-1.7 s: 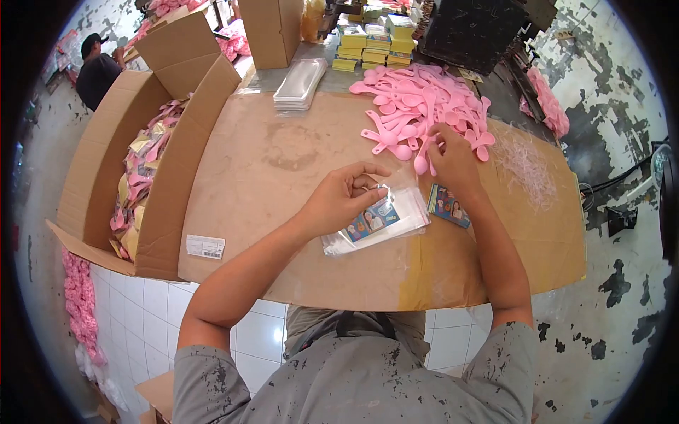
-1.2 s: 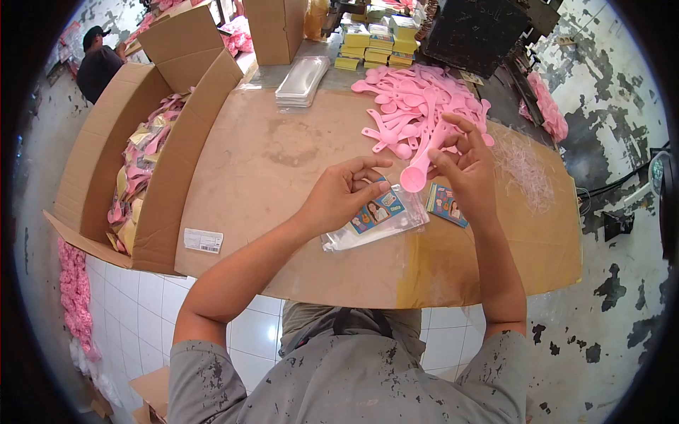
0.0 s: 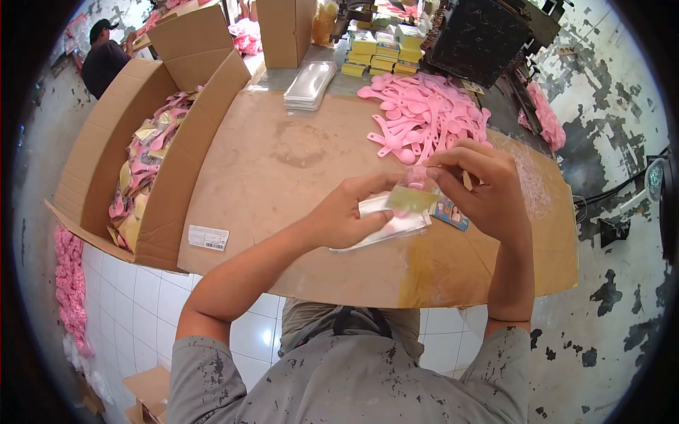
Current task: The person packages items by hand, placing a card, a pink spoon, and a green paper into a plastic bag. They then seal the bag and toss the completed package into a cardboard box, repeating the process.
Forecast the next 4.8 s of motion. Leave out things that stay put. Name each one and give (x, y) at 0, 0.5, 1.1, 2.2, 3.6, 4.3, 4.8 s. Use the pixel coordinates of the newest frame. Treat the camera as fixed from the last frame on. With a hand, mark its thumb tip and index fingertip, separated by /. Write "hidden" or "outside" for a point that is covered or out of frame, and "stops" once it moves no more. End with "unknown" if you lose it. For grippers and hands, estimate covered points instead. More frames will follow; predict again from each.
clear plastic bag: (410, 197) (401, 217) (389, 224) (384, 202) (401, 209) stops
blue card with yellow-green back: (411, 199) (400, 223) (387, 230) (385, 201) (401, 213) stops
pink plastic spoon: (412, 185) (404, 199) hidden hidden (402, 205) (400, 216) (400, 215)
left hand: (399, 211)/(414, 187) (396, 193)/(410, 178) (393, 202)/(404, 170) (384, 170)/(389, 170) (387, 189)/(396, 180) stops
right hand: (437, 173)/(436, 167) (423, 174)/(423, 160) (418, 166)/(422, 152) (543, 173)/(543, 163) (426, 194)/(418, 187) (420, 195)/(416, 190) (420, 191)/(418, 172)

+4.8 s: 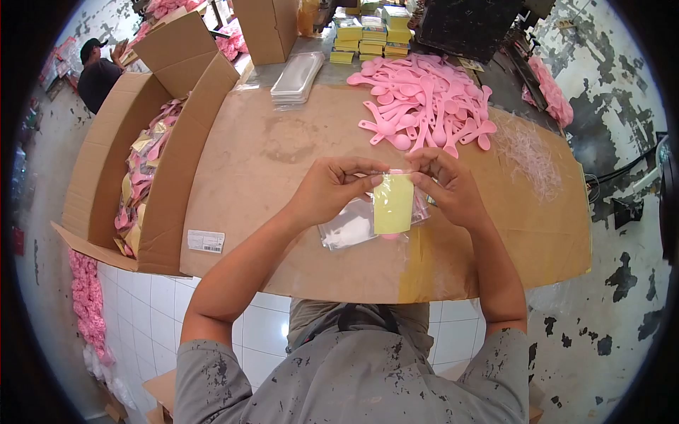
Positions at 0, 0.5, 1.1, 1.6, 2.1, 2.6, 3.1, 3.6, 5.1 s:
clear plastic bag: (393, 205) (390, 186) hidden hidden hidden hidden hidden hidden hidden
blue card with yellow-green back: (393, 204) (390, 184) hidden hidden hidden hidden hidden hidden hidden
blue card with yellow-green back: hidden hidden (451, 194) (457, 191) (421, 202) (419, 177) (421, 181) (379, 217) (371, 224)
left hand: (379, 180)/(386, 171) (378, 181)/(383, 156) (366, 173)/(361, 157) (372, 192)/(370, 184) (364, 177)/(364, 173) (378, 176)/(378, 159) (384, 185)/(383, 165) (389, 200)/(396, 174) (390, 193)/(398, 182)
right hand: (413, 179)/(409, 159) (412, 185)/(404, 169) (457, 199)/(457, 180) (465, 179)/(466, 171) (419, 198)/(412, 187) (430, 176)/(430, 155) (431, 179)/(431, 155) (407, 199)/(400, 188) (451, 152)/(456, 132)

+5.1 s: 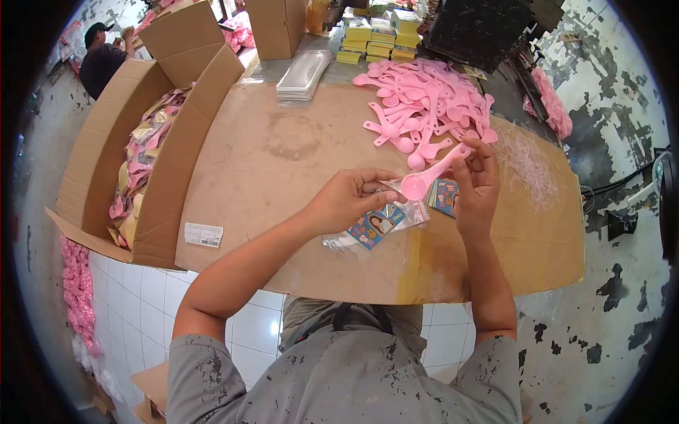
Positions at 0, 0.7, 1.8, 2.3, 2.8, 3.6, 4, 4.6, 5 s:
clear plastic bag: (376, 223) (372, 229) (374, 226) (376, 220) (379, 224) (398, 223) (388, 226) (376, 239) (380, 240)
blue card with yellow-green back: (376, 225) (373, 231) (366, 237) (362, 234) (366, 236) (396, 235) (390, 234) (373, 251) (377, 248)
pink plastic spoon: (435, 172) (438, 172) (403, 197) (400, 201) (409, 196) (398, 229) hidden hidden hidden
left hand: (395, 194)/(402, 184) (396, 202)/(404, 186) (395, 195)/(401, 196) (394, 193)/(391, 191) (395, 195)/(390, 186) (395, 200)/(411, 171) (396, 204)/(413, 167) (396, 216)/(406, 173) (396, 209)/(409, 175)
right hand: (457, 157)/(462, 138) (460, 156)/(463, 137) (431, 174)/(424, 164) (426, 182)/(421, 169) (435, 171)/(437, 164) (429, 204)/(425, 197) (433, 179)/(433, 169) (427, 162)/(430, 152) (458, 186)/(460, 173)

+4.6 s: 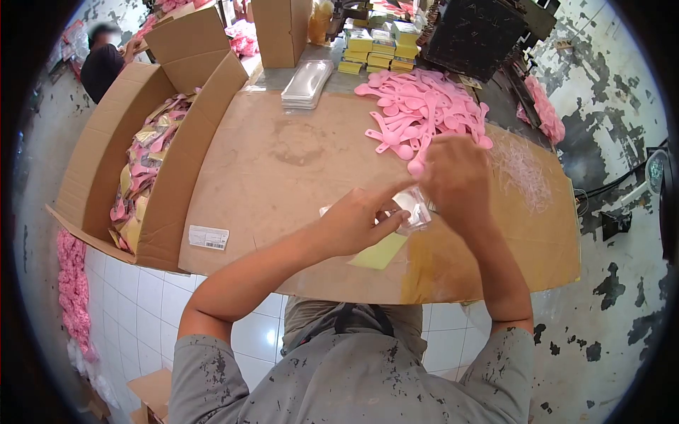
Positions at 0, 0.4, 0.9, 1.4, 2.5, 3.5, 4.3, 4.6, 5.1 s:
clear plastic bag: (382, 238) (386, 239) (386, 241) (392, 222) (399, 210) (401, 206) (172, 92) hidden hidden
blue card with yellow-green back: (379, 250) (382, 248) (382, 252) (391, 231) (399, 217) (400, 214) (172, 86) hidden hidden
blue card with yellow-green back: (450, 203) (450, 203) (450, 203) (450, 203) hidden hidden (453, 205) (454, 202) (433, 187)
left hand: (400, 217)/(409, 177) (399, 211)/(411, 179) (401, 216)/(411, 177) (400, 195)/(405, 163) (384, 184)/(394, 176) (386, 179)/(395, 170) (313, 113)/(320, 103) (388, 201)/(384, 189) (392, 187)/(383, 157)
right hand: (429, 166)/(431, 157) (458, 188)/(459, 175) (423, 186)/(423, 178) (539, 173)/(542, 165) (422, 187)/(417, 180) (416, 199)/(410, 182) (461, 199)/(461, 184) (461, 194)/(465, 183) (440, 189)/(438, 166)

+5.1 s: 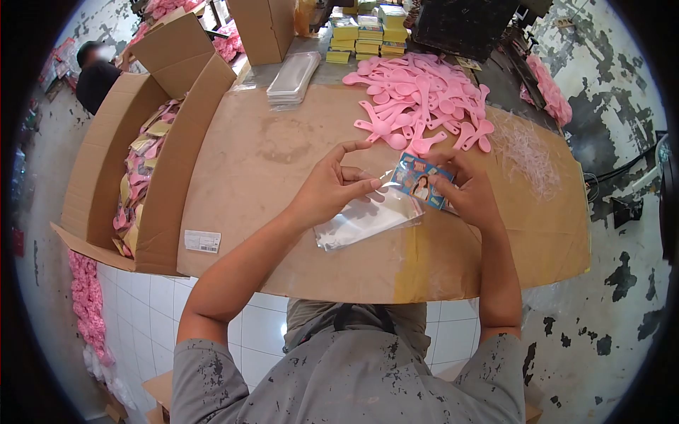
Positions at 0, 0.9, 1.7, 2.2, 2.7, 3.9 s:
clear plastic bag: (363, 207) (366, 213) (359, 211) (361, 212) (361, 216) (373, 236)
blue card with yellow-green back: (421, 180) (368, 210) (364, 206) (365, 207) (364, 211) (378, 243)
pink plastic spoon: hidden (460, 140) (459, 145) (463, 153) (443, 167) (376, 239)
left hand: (377, 182)/(370, 149) (382, 197)/(384, 166) (378, 190)/(385, 173) (377, 188)/(383, 173) (379, 187)/(386, 174) (394, 215)/(409, 206)
right hand: (432, 180)/(429, 156) (408, 194)/(400, 180) (442, 162)/(442, 146) (463, 157)/(460, 146) (436, 170)/(431, 165) (435, 209)/(374, 165)

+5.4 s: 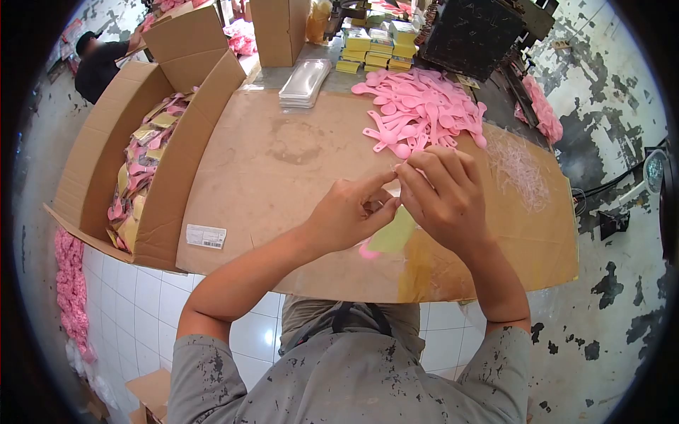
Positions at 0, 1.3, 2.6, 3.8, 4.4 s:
clear plastic bag: (387, 226) (400, 200) (401, 211) (389, 164) hidden
blue card with yellow-green back: (392, 230) (400, 202) (402, 210) (389, 159) hidden
pink plastic spoon: (377, 235) hidden (395, 215) (385, 180) hidden
left hand: (393, 205)/(399, 171) (388, 175)/(395, 159) (386, 183)/(391, 180) (363, 156)/(367, 146) (389, 200)/(388, 182)
right hand: (407, 183)/(410, 170) (412, 190)/(406, 172) (421, 193)/(417, 183) (443, 171)/(438, 155) (458, 200)/(461, 191)

